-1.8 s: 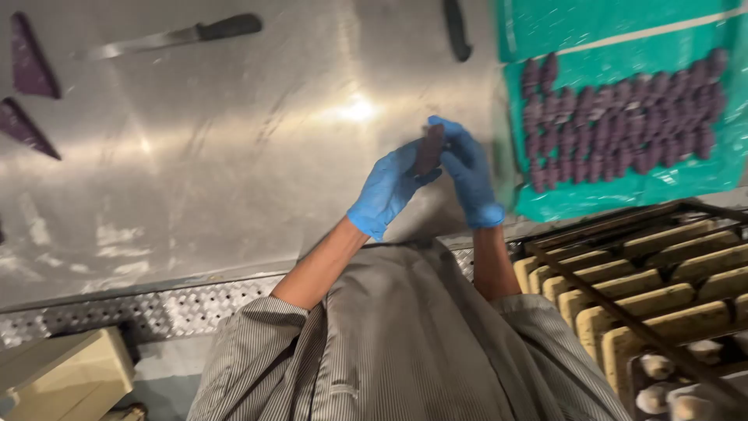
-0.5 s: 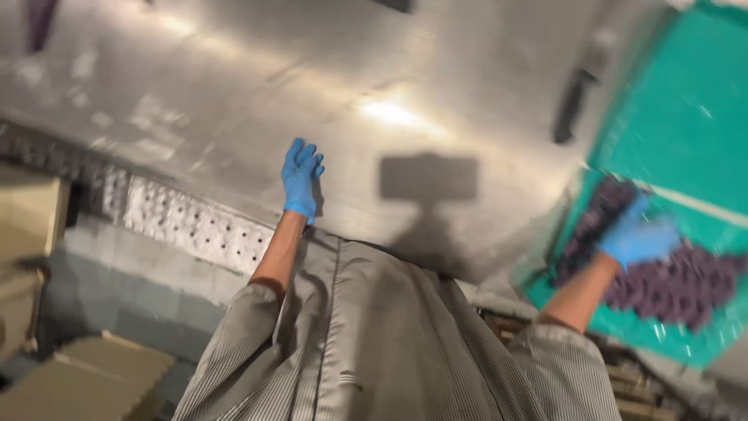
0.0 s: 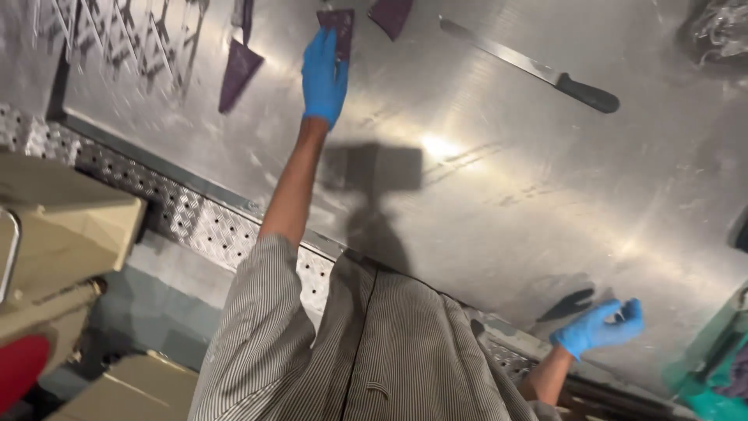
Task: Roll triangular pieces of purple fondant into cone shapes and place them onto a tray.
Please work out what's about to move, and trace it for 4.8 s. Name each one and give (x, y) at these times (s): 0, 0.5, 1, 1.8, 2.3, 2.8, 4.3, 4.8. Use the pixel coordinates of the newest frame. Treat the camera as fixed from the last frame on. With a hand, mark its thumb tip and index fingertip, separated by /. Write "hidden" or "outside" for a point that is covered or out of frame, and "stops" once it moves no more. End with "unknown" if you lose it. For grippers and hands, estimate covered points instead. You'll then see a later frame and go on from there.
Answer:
purple fondant piece: (339, 30) (297, 48) (339, 189) (371, 218) (379, 218) (396, 207) (390, 150) (385, 159)
purple fondant piece: (339, 30) (309, 53) (352, 190) (441, 216) (510, 206) (505, 202) stops
left hand: (339, 60)/(329, 28) (328, 50)/(326, 35) (361, 176)/(374, 171) (369, 186)/(383, 180) (385, 192)/(389, 185) (385, 203)/(387, 201) (396, 249)/(400, 209) (392, 249)/(398, 208)
right hand: (619, 285)/(630, 287) (480, 250)/(493, 243) (360, 204)/(384, 182) (471, 218)/(460, 224) (493, 219)/(509, 216) (426, 184)/(409, 180) (444, 53)/(438, 64) (448, 65)/(447, 59)

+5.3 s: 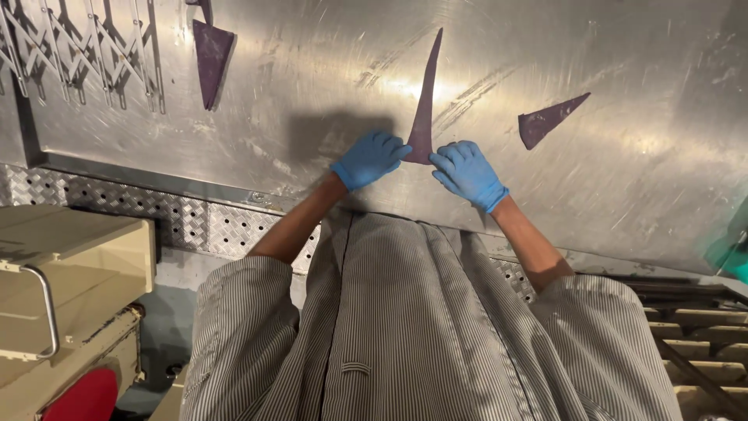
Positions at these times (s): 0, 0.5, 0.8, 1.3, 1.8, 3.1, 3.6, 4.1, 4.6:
purple fondant piece: (424, 112) (424, 112) (424, 111) (423, 111) (424, 108) (423, 106) (424, 99) (428, 85) (448, 121)
left hand: (398, 162)/(407, 147) (410, 153)/(406, 142) (411, 148)/(413, 134) (408, 165)/(402, 153) (415, 148)/(409, 134) (417, 146)/(417, 126) (416, 135)/(420, 112) (422, 130)/(434, 99) (433, 119)/(444, 109)
right hand: (435, 174)/(433, 156) (427, 158)/(430, 145) (426, 152)/(430, 146) (419, 167)/(429, 150) (419, 148)/(432, 132) (420, 144)/(424, 128) (421, 131)/(425, 115) (423, 122)/(429, 108) (441, 138)/(463, 84)

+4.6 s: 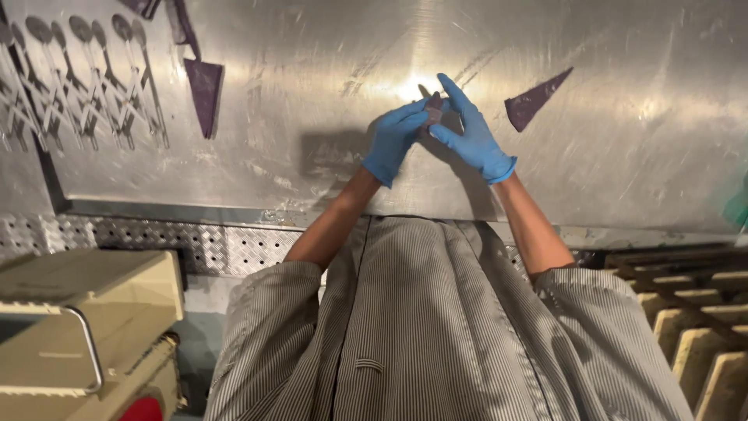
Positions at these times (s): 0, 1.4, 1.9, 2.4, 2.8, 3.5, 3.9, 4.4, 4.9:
purple fondant piece: (434, 113) outside outside outside outside outside outside outside outside
purple fondant piece: (533, 101) (533, 101) (533, 101) (533, 101) (533, 101) (533, 101) (526, 98) (502, 102) (530, 126)
left hand: (419, 114)/(429, 103) (721, 161)/(732, 136) (728, 167)/(733, 144) (731, 161)/(740, 136) (733, 145)/(737, 123) (738, 96)/(711, 75) (529, 111)/(518, 81) (502, 122)/(497, 97) (539, 128)/(532, 115)
right hand: (428, 131)/(441, 76) (735, 156)/outside (742, 155)/outside (744, 150)/outside outside outside/(743, 99) outside outside outside

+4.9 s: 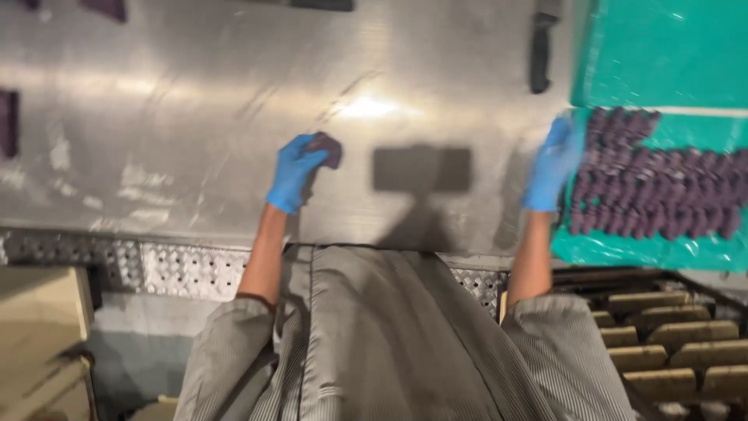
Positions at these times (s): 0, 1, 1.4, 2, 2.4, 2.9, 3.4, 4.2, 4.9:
purple fondant piece: (326, 150) (165, 182) (182, 178) (180, 163) (189, 149) (181, 118) (193, 128) (188, 139) (178, 137)
left hand: (325, 153)/(322, 140) (163, 189)/(176, 173) (191, 206)/(187, 185) (211, 222)/(197, 189) (227, 216)/(211, 178) (226, 214)/(211, 177) (222, 216)/(205, 177) (188, 179)/(185, 180) (187, 189)/(182, 174)
right hand: (561, 123)/(559, 116) (190, 180)/(197, 180) (181, 157)/(180, 161) (173, 145)/(173, 145) (175, 116)/(176, 118) (146, 1)/(148, 13) unknown

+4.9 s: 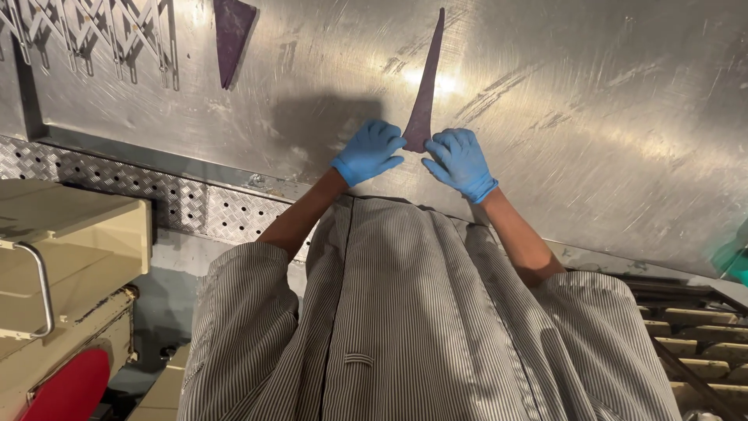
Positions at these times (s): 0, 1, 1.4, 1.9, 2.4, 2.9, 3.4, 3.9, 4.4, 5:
purple fondant piece: (424, 99) (426, 92) (426, 93) (427, 89) (429, 84) (433, 69) (462, 127) (598, 219) (722, 289) outside
left hand: (401, 155)/(401, 138) (417, 143)/(412, 129) (414, 142)/(414, 130) (418, 134)/(417, 121) (421, 125)/(421, 106) (430, 118)/(449, 84) (451, 124)/(462, 116) (578, 223)/(587, 210) (709, 289)/(714, 273) (742, 275)/outside
right hand: (425, 160)/(429, 143) (420, 147)/(424, 137) (420, 144)/(423, 130) (420, 139)/(426, 119) (424, 127)/(430, 107) (432, 108)/(443, 90) (471, 138)/(479, 98) (599, 236)/(616, 195) (733, 303)/outside outside

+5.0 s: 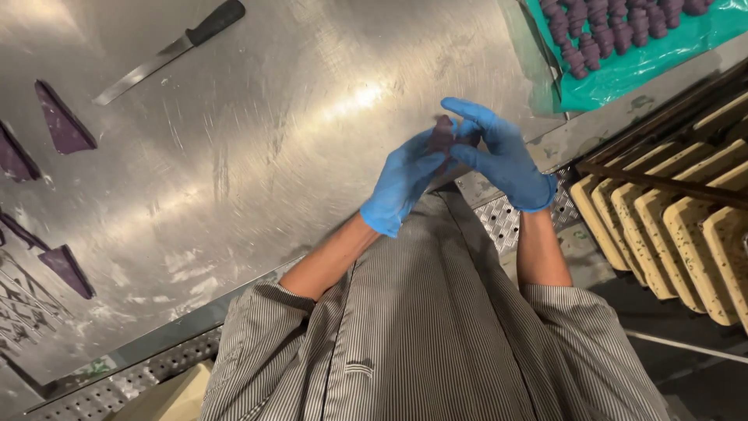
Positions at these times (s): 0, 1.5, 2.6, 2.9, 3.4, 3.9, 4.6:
purple fondant piece: (444, 139) (576, 17) outside outside hidden hidden hidden
purple fondant triangle: (67, 269) (67, 269) (67, 269) (67, 269) (67, 269) (67, 269) (83, 242)
left hand: (437, 159)/(446, 132) (569, 40)/(559, 14) (486, 81)/(467, 76) (435, 115)/(422, 108) (343, 187)/(334, 179) (112, 268)/(99, 276) (97, 245)/(86, 245)
right hand: (457, 155)/(450, 106) (611, 11)/outside outside outside outside (396, 87)/(405, 63) (210, 212)/(204, 189)

